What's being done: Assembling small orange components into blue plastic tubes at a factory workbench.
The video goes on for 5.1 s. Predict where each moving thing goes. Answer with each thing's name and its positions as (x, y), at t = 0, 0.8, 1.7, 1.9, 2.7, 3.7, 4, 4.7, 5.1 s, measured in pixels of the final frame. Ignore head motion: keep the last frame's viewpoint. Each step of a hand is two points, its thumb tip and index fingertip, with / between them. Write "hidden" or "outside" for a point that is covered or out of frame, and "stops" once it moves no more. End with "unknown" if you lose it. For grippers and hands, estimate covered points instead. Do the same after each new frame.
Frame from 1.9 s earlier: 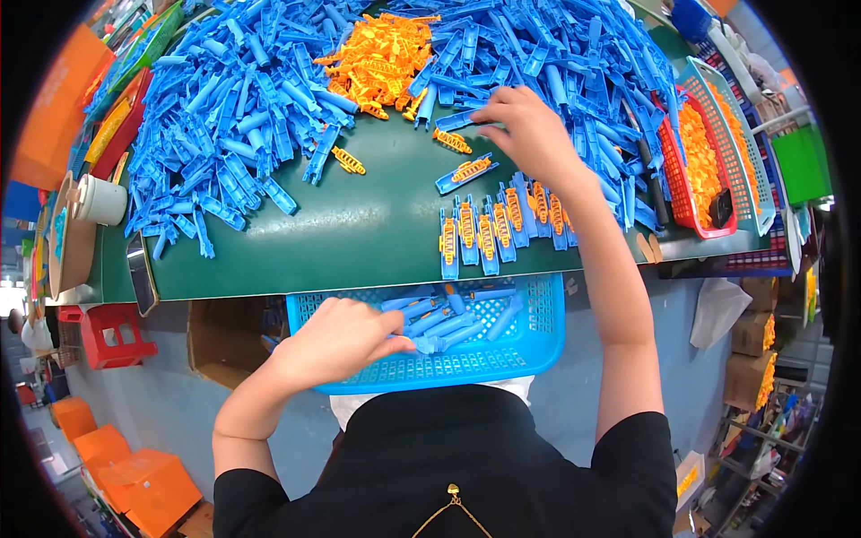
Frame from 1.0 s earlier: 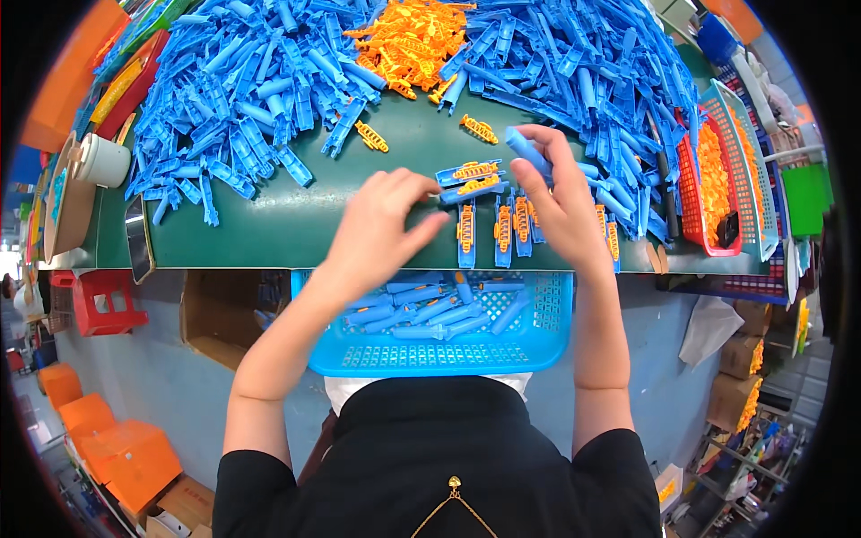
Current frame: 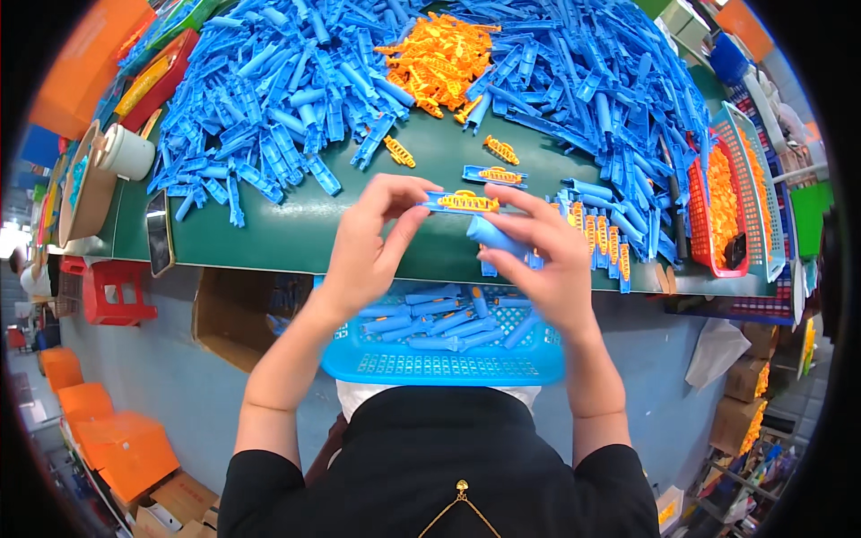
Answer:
blue tube half with orange insert: (461, 202) (435, 241) (436, 263) (467, 261) (450, 267) (433, 333) (435, 349) stops
blue tube cover: (498, 238) (455, 243) (436, 254) (464, 253) (449, 259) (433, 330) (436, 348) stops
blue tube half with orange insert: (495, 175) (495, 175) (495, 175) (495, 175) (495, 175) (495, 175) (492, 172) (393, 202) (349, 211)
blue tube cover: hidden hidden hidden hidden hidden hidden (566, 137) (453, 178) (440, 173)
left hand: (427, 216)/(425, 199) (439, 259)/(431, 207) (435, 284)/(422, 258) (445, 273)/(454, 245) (466, 278)/(455, 252) (454, 229)/(450, 215) (467, 186)/(472, 164) (397, 178)/(419, 166) (333, 197)/(352, 173)
right hand: (488, 260)/(486, 220) (445, 278)/(450, 229) (470, 279)/(478, 242) (481, 277)/(495, 243) (480, 268)/(477, 241) (453, 310)/(457, 293) (575, 149)/(578, 139) (438, 173)/(461, 168) (445, 184)/(443, 161)

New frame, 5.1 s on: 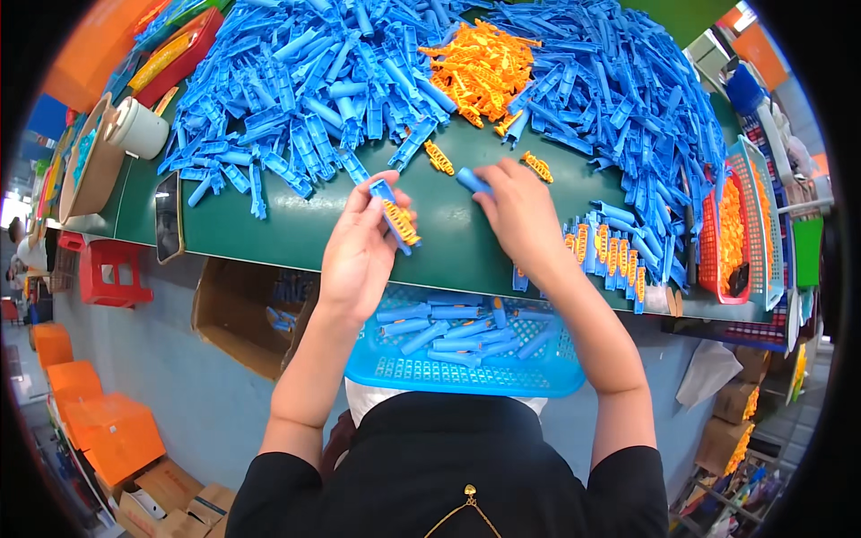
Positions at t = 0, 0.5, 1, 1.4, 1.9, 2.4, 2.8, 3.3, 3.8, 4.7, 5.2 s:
blue tube half with orange insert: (396, 217) (459, 257) (479, 268) (483, 269) (506, 259) (485, 270) (476, 306) (511, 325) hidden hidden hidden
blue tube cover: (476, 184) (466, 234) (473, 256) (476, 258) (500, 250) (477, 262) (469, 308) (504, 327) hidden hidden hidden
blue tube half with orange insert: (535, 253) (535, 253) (535, 253) (535, 253) (535, 253) (535, 253) (535, 253) (535, 253) (526, 279) (451, 232) (460, 219)
blue tube cover: hidden hidden hidden hidden hidden hidden (618, 216) (618, 216) (612, 213) (539, 200) (524, 192)
left hand: (374, 199)/(393, 176) (456, 242)/(455, 201) (463, 252)/(453, 223) (469, 278)/(465, 251) (478, 262)/(498, 236) (497, 274)/(485, 269) (471, 252)/(495, 282) (484, 335)/(491, 312) (498, 273)/(508, 261) (435, 202)/(471, 201) (437, 202)/(448, 184)
right hand: (481, 196)/(481, 173) (471, 262)/(465, 217) (475, 285)/(494, 253) (487, 276)/(499, 244) (505, 266)/(509, 245) (504, 272)/(506, 256) (488, 313)/(493, 284) (509, 336)/(513, 315) (614, 206)/(616, 200) (545, 189)/(545, 181) (522, 205)/(527, 183)

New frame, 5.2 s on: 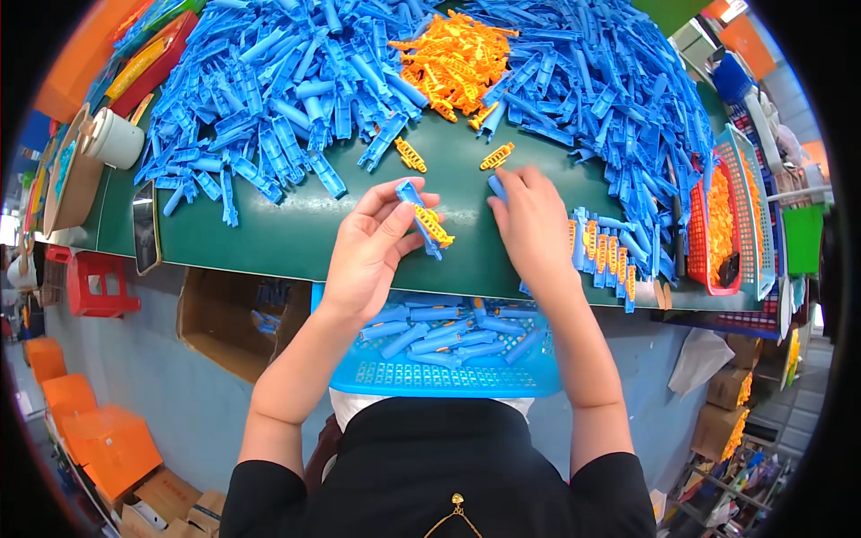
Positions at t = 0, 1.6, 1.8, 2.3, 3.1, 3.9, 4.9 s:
blue tube half with orange insert: (426, 222) (436, 254) (455, 251) (468, 254) (483, 263) (455, 319) hidden
blue tube cover: (499, 188) (435, 243) (453, 241) (465, 244) (480, 266) (453, 323) hidden
left hand: (405, 204)/(418, 183) (427, 264)/(406, 235) (436, 264)/(426, 246) (449, 259)/(460, 230) (456, 266)/(455, 262) (386, 154)/(376, 157) (499, 272)/(523, 266)
right hand: (499, 201)/(504, 178) (462, 255)/(472, 229) (478, 253)/(483, 231) (470, 256)/(470, 240) (478, 283)/(491, 248) (468, 323)/(466, 304) (623, 183)/(620, 174)

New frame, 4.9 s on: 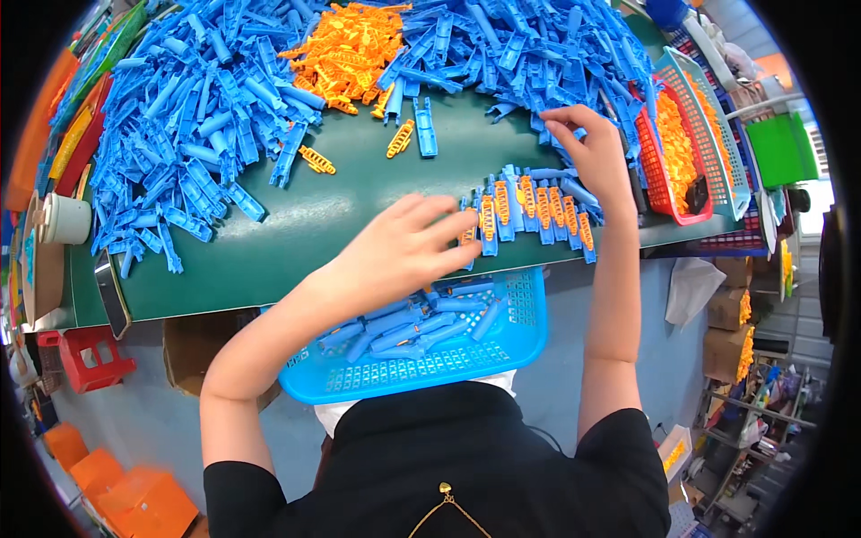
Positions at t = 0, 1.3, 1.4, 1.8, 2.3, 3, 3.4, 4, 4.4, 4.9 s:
blue tube half with orange insert: (467, 234) (414, 288) (414, 278) (434, 252) (440, 259) (414, 254) (409, 258) (436, 250) (421, 256) (419, 263)
blue tube cover: hidden (582, 192) (582, 192) (570, 187) (443, 231) (422, 243) (413, 249) (436, 243) (418, 249) (423, 257)
blue tube half with orange insert: (587, 234) (556, 211) (508, 195) (486, 191) stops
left hand: (434, 253)/(456, 242) (421, 268)/(441, 268) (419, 250)/(444, 248) (423, 214)/(455, 212) (422, 234)/(431, 200) (417, 247)/(422, 206) (390, 243)/(395, 220) (421, 261)/(422, 239) (434, 262)/(424, 241) (412, 238)/(432, 255)
right hand: (554, 130)/(549, 120) (550, 228)/(552, 213) (520, 211)/(521, 195) (564, 192)/(572, 178) (446, 255)/(447, 223) (432, 275)/(428, 224) (422, 288)/(434, 248) (454, 254)/(452, 227) (459, 252)/(454, 240) (433, 263)/(440, 226)

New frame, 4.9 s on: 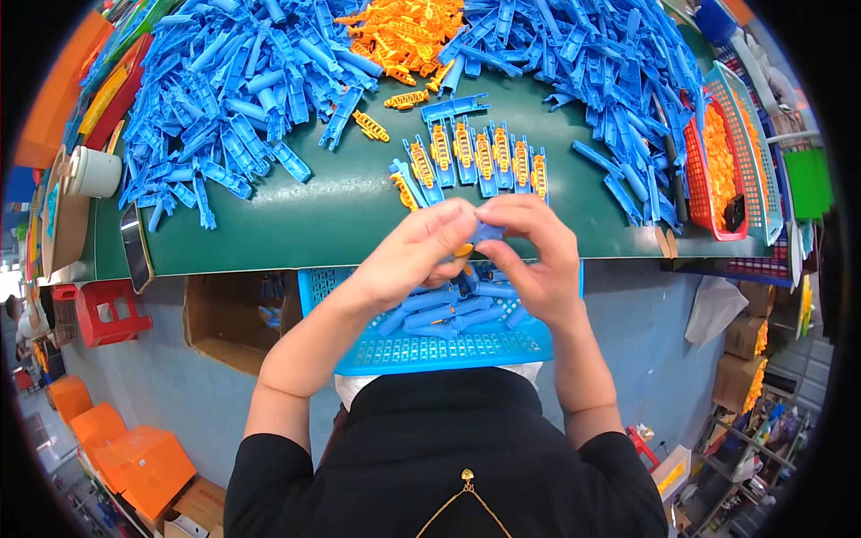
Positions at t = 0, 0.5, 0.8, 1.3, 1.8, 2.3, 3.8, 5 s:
blue tube half with orange insert: (406, 188) (406, 188) (418, 206) (415, 199) (444, 196) (467, 209) (471, 218) (436, 197)
blue tube cover: (596, 157) (596, 157) (596, 157) (587, 147) (577, 187) (473, 184) (460, 197) (434, 189)
left hand: (467, 213)/(483, 233) (464, 244)/(459, 231) (408, 204)/(418, 192) (425, 212)/(424, 194) (438, 161)/(479, 165) (452, 183)/(462, 163) (447, 206)/(446, 168) (425, 209)/(411, 180)
right hand: (484, 242)/(496, 204) (490, 242)/(494, 228) (525, 237)/(519, 236) (593, 155)/(595, 135) (580, 206)/(584, 175) (482, 213)/(477, 173) (492, 215)/(478, 183) (456, 207)/(460, 173)

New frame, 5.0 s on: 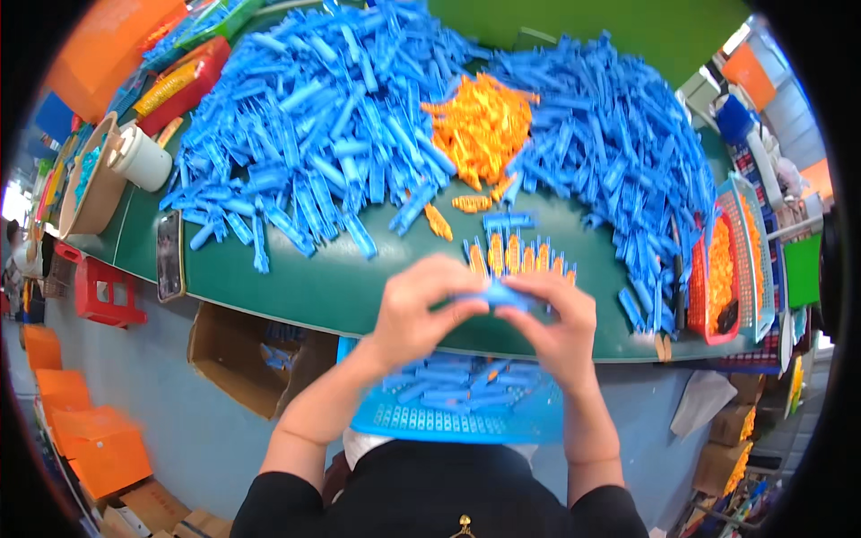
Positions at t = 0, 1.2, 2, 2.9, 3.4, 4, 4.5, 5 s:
blue tube half with orange insert: (492, 299) (502, 303) (518, 315) hidden hidden hidden hidden hidden
blue tube cover: (492, 292) (503, 298) (517, 320) hidden hidden hidden hidden hidden
blue tube half with orange insert: (476, 258) (476, 258) (476, 258) (467, 277) (505, 294) (508, 312) (502, 309) (497, 305)
blue tube cover: hidden hidden hidden (589, 299) (599, 309) (516, 290) (510, 292) (504, 297)
left hand: (483, 308)/(477, 282) (491, 302)/(491, 324) (490, 310)/(495, 298) (466, 288)/(465, 270) (517, 275)/(537, 263) (500, 287)/(506, 264) (497, 289)/(502, 264) (493, 290)/(486, 270)
right hand: (506, 310)/(516, 283) (508, 311)/(516, 298) (521, 335)/(528, 316) (611, 300)/(606, 286) (598, 326)/(606, 302) (520, 319)/(525, 283) (515, 318)/(517, 285) (493, 327)/(516, 304)

